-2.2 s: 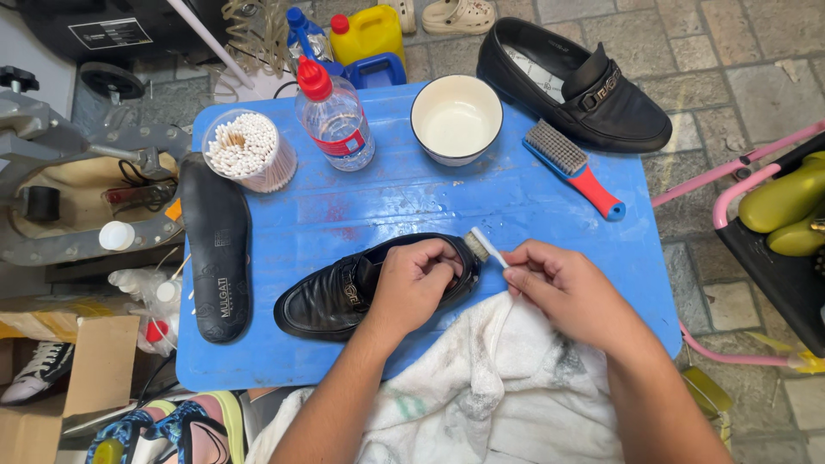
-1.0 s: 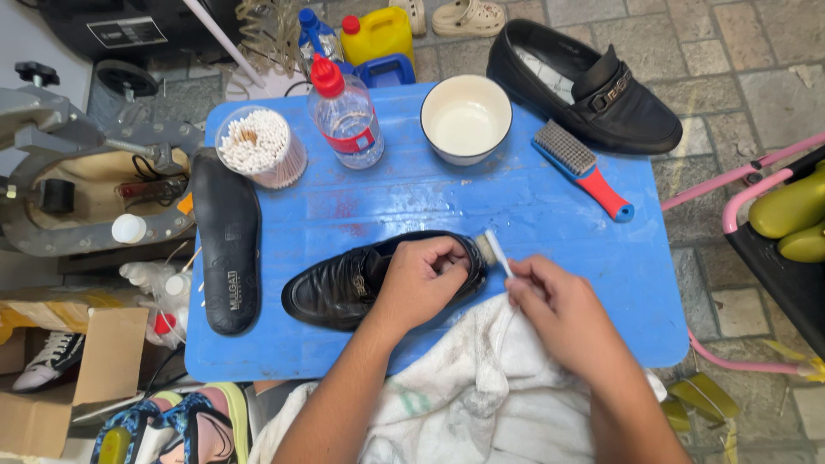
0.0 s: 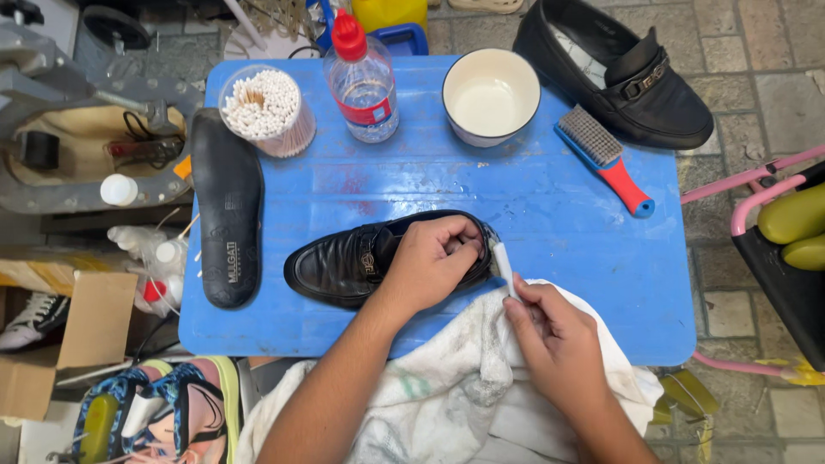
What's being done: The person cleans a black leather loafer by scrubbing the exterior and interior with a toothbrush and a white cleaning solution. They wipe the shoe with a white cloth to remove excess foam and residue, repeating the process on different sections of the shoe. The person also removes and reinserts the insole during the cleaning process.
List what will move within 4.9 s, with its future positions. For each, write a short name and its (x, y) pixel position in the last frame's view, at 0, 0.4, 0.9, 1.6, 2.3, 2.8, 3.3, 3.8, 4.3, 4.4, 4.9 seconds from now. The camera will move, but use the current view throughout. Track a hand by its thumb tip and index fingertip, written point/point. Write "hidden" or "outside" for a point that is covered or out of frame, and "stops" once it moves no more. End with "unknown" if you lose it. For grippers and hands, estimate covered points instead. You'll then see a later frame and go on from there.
white toothbrush: (514, 294) (519, 295) (510, 295) (522, 286) (527, 262) (531, 260) (524, 263) (524, 279) (507, 289) (497, 292) (508, 285)
left hand: (475, 248)/(477, 247) (466, 241)/(476, 246) (465, 240)/(477, 244) (467, 240)/(479, 246) (469, 243)/(477, 251) (469, 244)/(478, 252) (467, 244)/(478, 253) (469, 243)/(479, 251) (461, 231)/(478, 233) stops
right hand: (512, 306)/(515, 286) (513, 303)/(514, 287) (506, 305)/(511, 290) (522, 295)/(516, 290) (528, 274)/(517, 265) (529, 271)/(521, 263) (525, 272)/(519, 264) (514, 286)/(518, 279) (501, 293)/(509, 293) (493, 301)/(500, 300) (501, 289)/(511, 287)

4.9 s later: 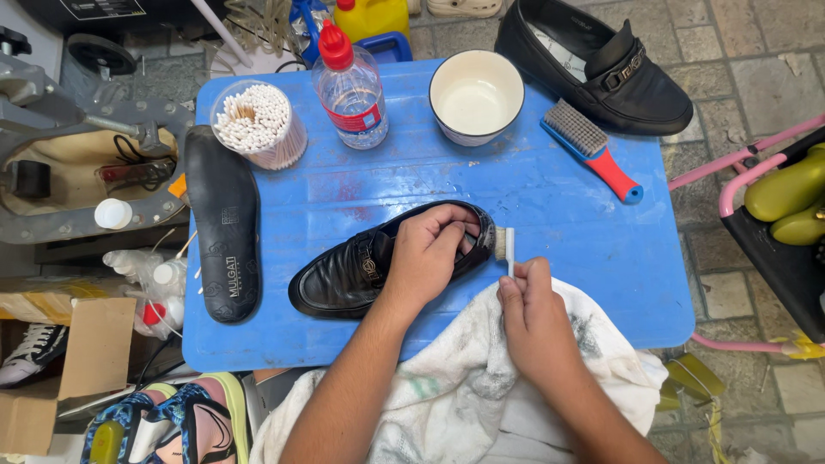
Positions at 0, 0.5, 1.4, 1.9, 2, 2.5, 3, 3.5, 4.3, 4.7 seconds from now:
black leather loafer: (385, 262) (385, 260) (389, 261) (387, 261) (385, 260) (390, 254) (394, 248) (382, 239) (375, 247) (374, 250)
white toothbrush: (511, 276) (508, 283) (581, 242) stops
stained white cloth: (474, 380) (474, 380) (474, 380) (489, 381) (486, 379) (484, 364) (491, 353) (482, 349) stops
left hand: (461, 225)/(476, 225) (462, 223)/(475, 222) (465, 212)/(477, 225) (465, 320)/(461, 250) (446, 320)/(459, 246) (427, 327)/(471, 286) (461, 303)/(482, 261) (434, 285)/(467, 228) (432, 278)/(457, 213) (431, 274)/(457, 214)
right hand: (503, 279)/(513, 277) (504, 293)/(510, 292) (544, 276)/(557, 279) (545, 302)/(525, 300) (578, 294)/(545, 281) (497, 323)/(492, 280) (469, 311)/(496, 274) (470, 297)/(491, 251) (465, 315)/(486, 255) (462, 319)/(483, 259)

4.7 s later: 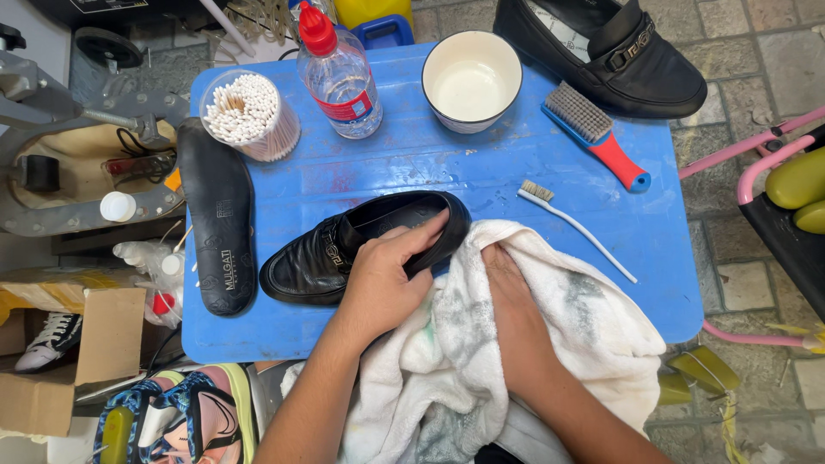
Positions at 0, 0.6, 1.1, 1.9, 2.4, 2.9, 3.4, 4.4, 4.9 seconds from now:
black leather loafer: (361, 247) (374, 262) (359, 266) (375, 278) (371, 283) (376, 285) (373, 290) (381, 298) (414, 281)
stained white cloth: (480, 348) (484, 348) (495, 360) (474, 384) stops
black insole with orange underside: (400, 224) (414, 249) (420, 258) (417, 276) (421, 308) (426, 289) (414, 304) (449, 277) (556, 210)
left hand: (422, 270)/(446, 207) (431, 303)/(469, 247) (410, 288)/(420, 247) (423, 308)/(396, 246) (407, 305)/(396, 296) (416, 300)/(406, 278) (411, 309)/(393, 284) (441, 316)/(423, 257) (443, 290)/(418, 223)
right hand: (458, 315)/(477, 253) (470, 297)/(483, 234) (480, 305)/(495, 286) (466, 294)/(454, 242) (472, 313)/(438, 286) (463, 294)/(450, 251) (454, 315)/(453, 288) (477, 277)/(489, 263) (685, 196)/(701, 169)

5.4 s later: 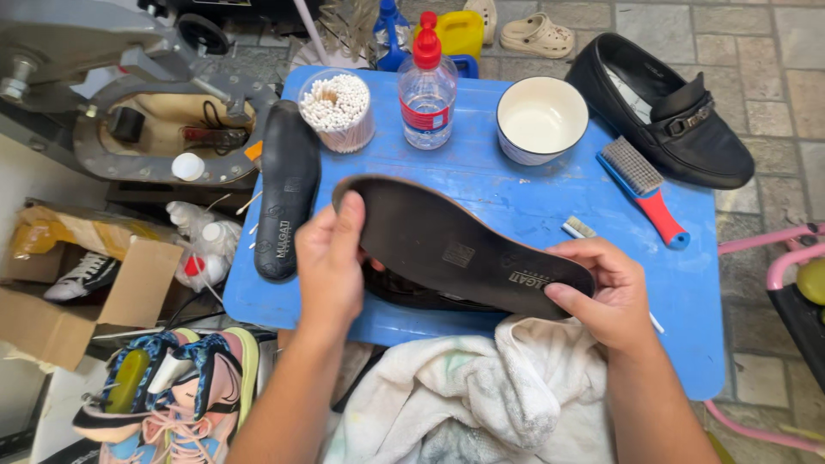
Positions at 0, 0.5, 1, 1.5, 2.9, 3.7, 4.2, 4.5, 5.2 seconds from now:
black leather loafer: (419, 291) (419, 291) (406, 283) (406, 279) (420, 239) (412, 254) (367, 271) (362, 284) (405, 282)
white toothbrush: (583, 232) (583, 232) (583, 232) (583, 232) (583, 232) (583, 232) (583, 232) (583, 232) (553, 147)
black insole with orange underside: (462, 251) (424, 229) (210, 227) (240, 213) stops
left hand: (351, 198)/(379, 215) (439, 257)/(435, 230) (198, 236)/(166, 217) (234, 226)/(202, 211) (372, 283)/(296, 226) (308, 258)/(289, 216) (300, 344)/(293, 327) (352, 369)/(317, 360) (390, 343)/(364, 294)
right hand: (557, 286)/(566, 254) (526, 285)/(531, 239) (506, 286)/(500, 264) (486, 304)/(480, 250) (519, 260)/(528, 187) (488, 308)/(505, 256) (515, 246)/(527, 212) (573, 252)/(589, 236) (560, 160)/(569, 157)

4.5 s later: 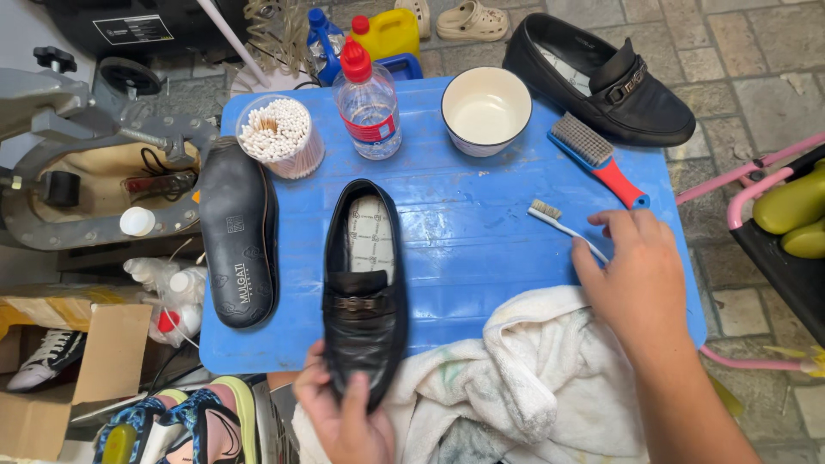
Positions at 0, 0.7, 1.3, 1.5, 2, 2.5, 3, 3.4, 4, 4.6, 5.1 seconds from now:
black leather loafer: (365, 290) (410, 287) (396, 270) (401, 265) (412, 241) (411, 235) (411, 240) (404, 232) (400, 232) (404, 237) (397, 231)
white toothbrush: (577, 236) (554, 136) (503, 113) (522, 109) (507, 246) (489, 258) (478, 244) (503, 249) (502, 250) (463, 260) (461, 283)
left hand: (362, 378)/(326, 372) (400, 351)/(370, 303) (416, 272)/(393, 245) (434, 253)/(402, 232) (428, 220)/(420, 183) (421, 223)/(419, 182) (374, 211)/(414, 178) (353, 219)/(393, 174) (362, 235)/(388, 171) (361, 252)/(377, 174) (340, 247)/(368, 171)
right hand: (579, 242)/(593, 224) (560, 149)/(569, 145) (526, 110)/(519, 112) (523, 109)/(524, 105) (518, 257)/(515, 242) (497, 272)/(496, 257) (490, 256)/(489, 242) (507, 260)/(506, 248) (506, 264)/(505, 251) (464, 279)/(467, 259) (469, 302)/(472, 289)

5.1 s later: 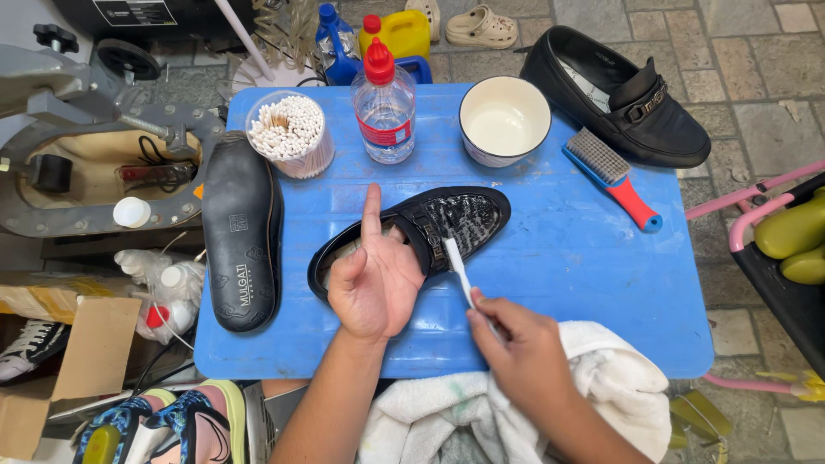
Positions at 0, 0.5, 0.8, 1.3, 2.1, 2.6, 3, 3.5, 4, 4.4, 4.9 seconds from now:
white toothbrush: (469, 295) (517, 252) (514, 250) (489, 255) (478, 266) (505, 253) (471, 286) (504, 263) (515, 255) (509, 262) (481, 282)
left hand: (357, 256)/(382, 178) (361, 260)/(391, 178) (359, 258)/(391, 179) (365, 253)/(395, 176) (368, 253)/(393, 177) (365, 251)/(382, 182) (368, 249)/(378, 178) (387, 243)/(390, 177) (440, 268)/(445, 229) (435, 270)/(440, 235) (440, 254)/(444, 213)
right hand: (476, 314)/(479, 302) (510, 270)/(510, 254) (510, 265)/(510, 249) (504, 266)/(503, 249) (490, 281)/(488, 267) (506, 279)/(510, 263) (482, 304)/(485, 292) (501, 285)/(503, 277) (514, 271)/(519, 256) (509, 280)/(514, 263) (483, 303)/(485, 289)

